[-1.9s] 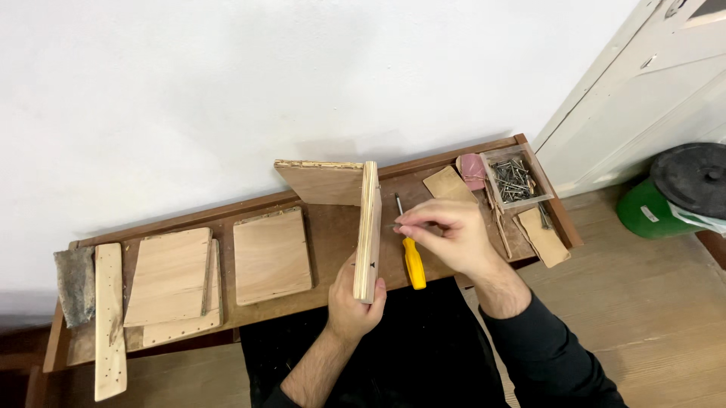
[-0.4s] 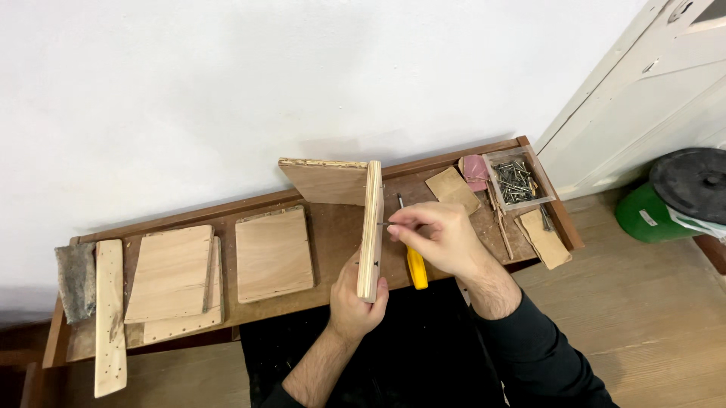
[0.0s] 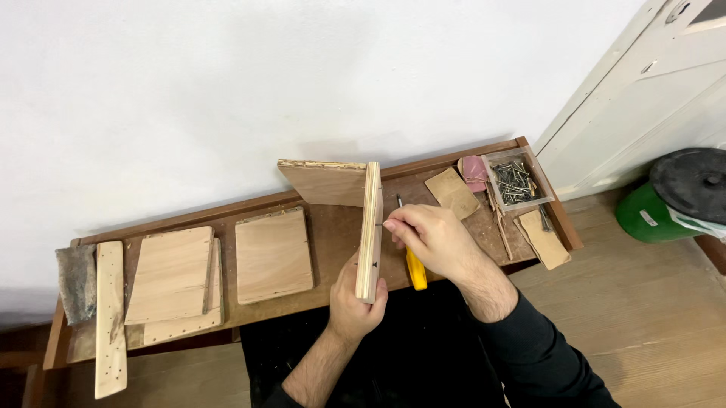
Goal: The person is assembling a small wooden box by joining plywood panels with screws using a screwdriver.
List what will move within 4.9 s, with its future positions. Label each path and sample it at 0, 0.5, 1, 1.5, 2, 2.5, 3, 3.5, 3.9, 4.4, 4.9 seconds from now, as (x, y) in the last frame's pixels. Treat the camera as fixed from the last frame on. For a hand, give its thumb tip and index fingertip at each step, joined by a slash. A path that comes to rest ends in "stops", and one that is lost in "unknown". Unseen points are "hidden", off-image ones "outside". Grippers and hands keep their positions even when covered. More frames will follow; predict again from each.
yellow-handled screwdriver: (414, 260) (414, 260) (437, 243) (486, 228) (485, 231) (476, 230) (468, 233) (469, 220) (471, 199) stops
metal screw: (381, 223) (383, 224) (386, 223) (382, 224) (383, 226) (382, 225) (379, 224) (381, 220) (391, 215) stops
left hand: (380, 282)/(367, 254) (381, 280)/(367, 251) (381, 280)/(369, 254) (381, 281)/(364, 257) (379, 281)/(364, 257) (378, 281)/(362, 255) (377, 280)/(363, 254) (381, 276)/(364, 247) (389, 277)/(362, 241) stops
right hand: (387, 224)/(391, 232) (390, 236)/(399, 222) (439, 252)/(448, 252) (509, 236)/(518, 216) (509, 242)/(518, 222) (510, 231)/(500, 213) (500, 254)/(506, 215) (509, 226)/(509, 211) (509, 207)/(509, 182) (511, 218)/(514, 199) (518, 209)/(525, 192)

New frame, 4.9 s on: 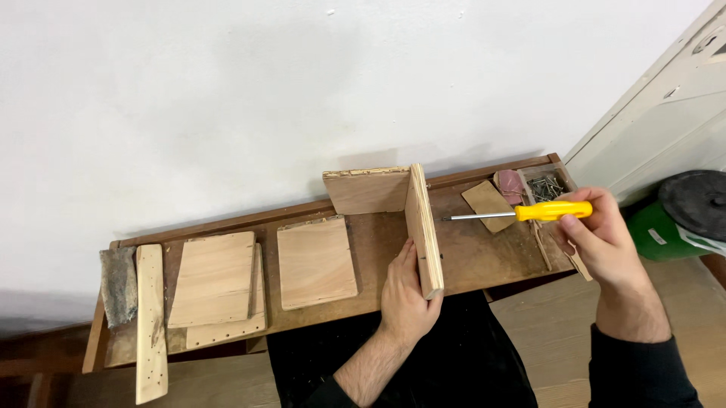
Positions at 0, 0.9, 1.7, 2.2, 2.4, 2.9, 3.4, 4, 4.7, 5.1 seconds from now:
yellow-handled screwdriver: (524, 212) (515, 211) (488, 229) (469, 249) (465, 252) (458, 257) stops
square plywood panel: (315, 262) (315, 262) (315, 262) (315, 262) (315, 262) (322, 257) (325, 271) (357, 279) (335, 363) (329, 349)
left hand: (438, 283)/(413, 244) (432, 280)/(408, 244) (435, 280)/(408, 244) (397, 295)/(359, 255) (275, 276)/(244, 260) (328, 263)/(272, 232) (358, 271)/(290, 234) (350, 295)/(276, 246) (299, 348)/(290, 358) (293, 332)/(286, 330)
right hand: (565, 219)/(572, 203) (553, 220)/(551, 200) (520, 225)/(516, 224) (485, 264)/(496, 244) (485, 263)/(493, 245) (469, 296)/(474, 295) (430, 347)/(430, 344) (387, 329)/(381, 319) (388, 316)/(375, 314) (384, 311)/(378, 308)

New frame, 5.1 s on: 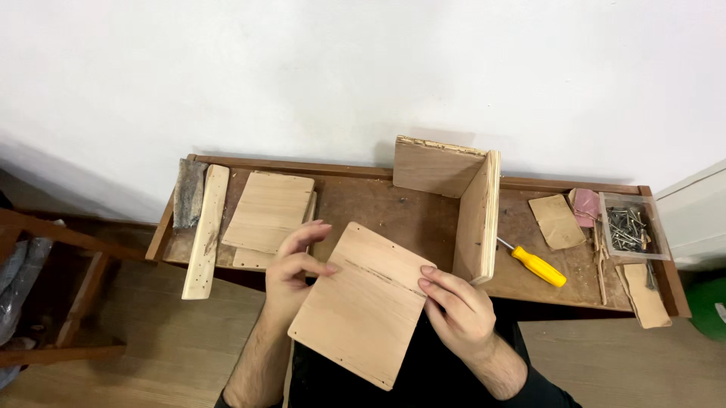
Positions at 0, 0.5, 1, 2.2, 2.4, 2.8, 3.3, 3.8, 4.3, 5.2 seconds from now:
square plywood panel: (363, 305) (375, 262) (382, 262) (362, 302) (358, 291) (386, 267) (404, 222) (422, 207) (422, 199) (422, 199)
left hand: (340, 277)/(334, 274) (336, 263)/(339, 244) (359, 253)/(360, 228) (297, 253)/(336, 234) (266, 253)/(345, 222) (368, 236)/(371, 212) (398, 192)/(395, 186) (420, 180)/(410, 175) (421, 170)/(411, 167) (422, 167)/(412, 162)
right hand: (427, 287)/(423, 282) (410, 299)/(416, 295) (420, 301)/(422, 303) (420, 309)/(413, 299) (424, 310)/(421, 295) (456, 288)/(444, 289) (528, 202)/(523, 194) (505, 174)/(500, 170) (498, 176)/(494, 173) (483, 247)/(483, 232)

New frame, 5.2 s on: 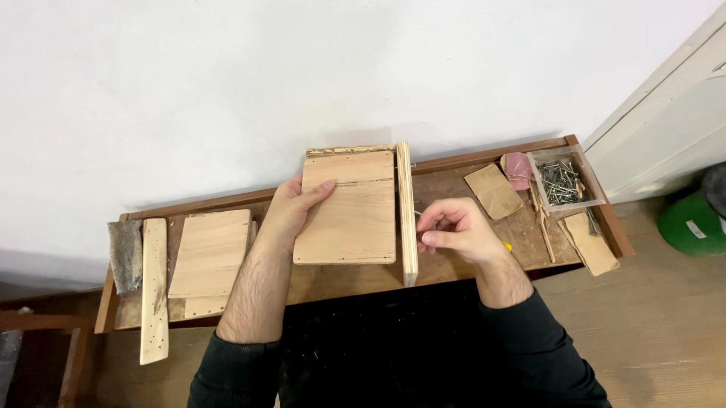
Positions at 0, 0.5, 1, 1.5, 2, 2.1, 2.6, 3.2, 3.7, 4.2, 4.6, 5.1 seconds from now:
yellow-handled screwdriver: (506, 245) (506, 245) (506, 245) (506, 245) (506, 245) (506, 245) (506, 245) (467, 233) (539, 200) (519, 195) stops
right hand: (420, 241)/(417, 226) (415, 242)/(416, 231) (421, 189)/(417, 157) (421, 193)/(419, 160) (417, 195)/(419, 162) (419, 193)/(421, 160) (421, 191)/(421, 158) (484, 253)/(484, 233) (586, 202)/(589, 186) (561, 197)/(563, 182) stops

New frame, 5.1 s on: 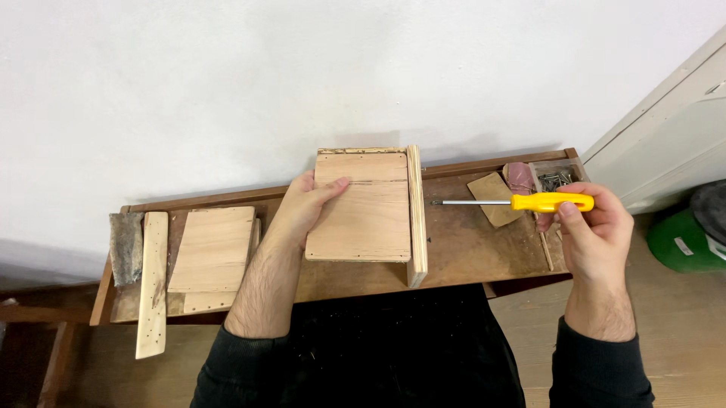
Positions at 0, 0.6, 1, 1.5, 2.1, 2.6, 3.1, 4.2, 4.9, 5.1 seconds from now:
right hand: (562, 206)/(562, 192) (558, 196)/(549, 199) (550, 214)/(556, 192) (551, 205)/(558, 186) (551, 211)/(553, 188) (553, 215)/(559, 188) (553, 215)/(554, 186) (557, 208)/(561, 186) (555, 214)/(562, 188) (559, 200)/(556, 198)

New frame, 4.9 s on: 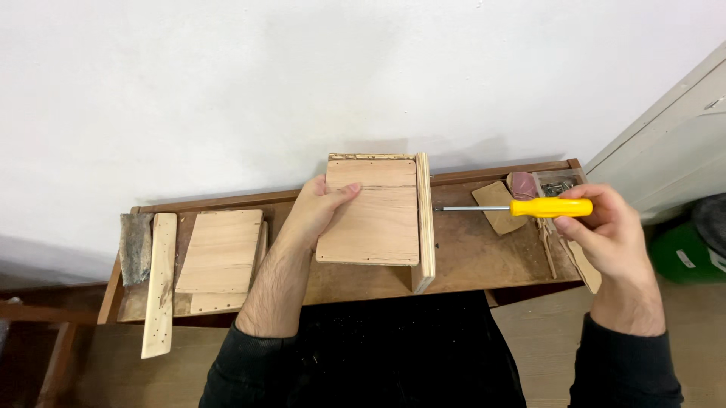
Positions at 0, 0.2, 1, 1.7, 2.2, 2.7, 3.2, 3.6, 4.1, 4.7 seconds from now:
right hand: (560, 223)/(567, 197) (563, 208)/(560, 207) (549, 222)/(551, 201) (562, 221)/(568, 196) (553, 217)/(552, 201) (557, 212)/(551, 211) (557, 203)/(560, 225) (524, 217)/(540, 225) (540, 200)/(525, 183) (527, 220)/(544, 230)

